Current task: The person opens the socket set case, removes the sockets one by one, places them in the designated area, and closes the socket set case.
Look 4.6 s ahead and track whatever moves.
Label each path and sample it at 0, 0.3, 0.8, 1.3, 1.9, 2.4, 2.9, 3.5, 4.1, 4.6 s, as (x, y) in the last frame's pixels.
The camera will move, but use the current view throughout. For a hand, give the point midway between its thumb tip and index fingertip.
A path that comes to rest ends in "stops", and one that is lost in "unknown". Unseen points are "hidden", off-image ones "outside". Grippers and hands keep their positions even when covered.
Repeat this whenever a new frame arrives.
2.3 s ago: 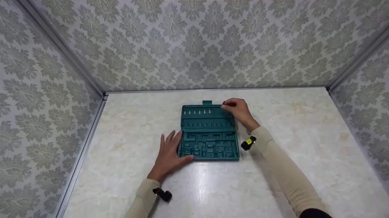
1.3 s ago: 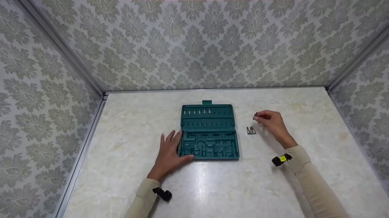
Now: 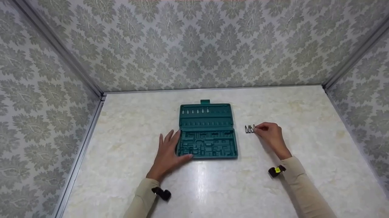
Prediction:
right hand: (250, 127) (252, 126) (245, 123) (229, 118) (215, 114) (207, 110) (204, 109) (205, 110) (204, 110) (205, 106)

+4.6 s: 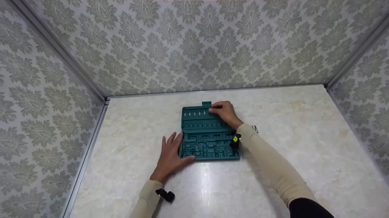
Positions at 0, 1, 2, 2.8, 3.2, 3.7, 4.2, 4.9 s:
small metal bit socket: (210, 108) (244, 117) (261, 129) stops
right hand: (207, 108) (239, 116) (257, 128) (255, 129) (255, 123) (232, 119) (213, 115) (202, 112)

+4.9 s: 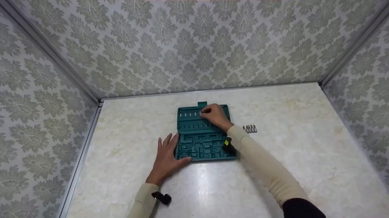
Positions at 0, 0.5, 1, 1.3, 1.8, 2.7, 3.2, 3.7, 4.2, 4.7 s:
small metal bit socket: (201, 113) (200, 113) (200, 113) (200, 112) (207, 105) (237, 112) (252, 118) (262, 124) (260, 128) (258, 129)
right hand: (198, 112) (196, 112) (197, 111) (197, 112) (203, 105) (233, 112) (247, 118) (256, 124) (256, 128) (255, 127)

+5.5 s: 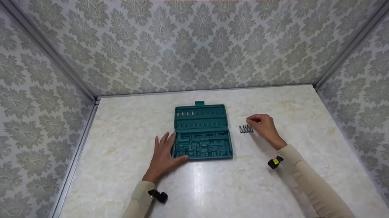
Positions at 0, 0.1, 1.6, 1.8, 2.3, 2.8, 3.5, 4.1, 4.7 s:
small metal bit socket: (193, 113) (193, 113) (193, 113) (193, 113) (193, 112) (192, 112) (199, 103) (213, 109) (227, 116)
right hand: (243, 119) (240, 118) (195, 112) (192, 111) (189, 111) (189, 111) (196, 103) (209, 110) (223, 116)

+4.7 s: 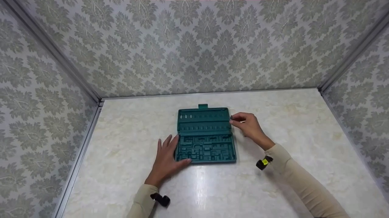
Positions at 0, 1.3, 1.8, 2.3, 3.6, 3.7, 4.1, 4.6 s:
small metal bit socket: (231, 119) (267, 132) (264, 132) (262, 132) hidden hidden (261, 132) (261, 132)
right hand: (226, 119) (262, 133) (260, 132) (258, 131) (237, 121) (233, 121) (219, 120) (204, 117)

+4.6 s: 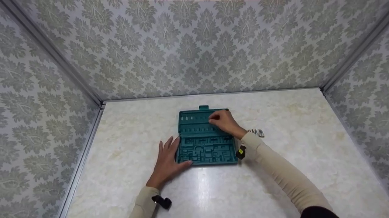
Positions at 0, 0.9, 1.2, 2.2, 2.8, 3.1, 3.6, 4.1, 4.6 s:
small metal bit socket: (192, 117) (192, 117) (192, 118) (192, 117) (193, 114) (203, 113) (221, 115) (239, 120) (256, 124)
right hand: (205, 119) (190, 119) (189, 117) (188, 116) (191, 113) (200, 112) (217, 115) (235, 118) (252, 123)

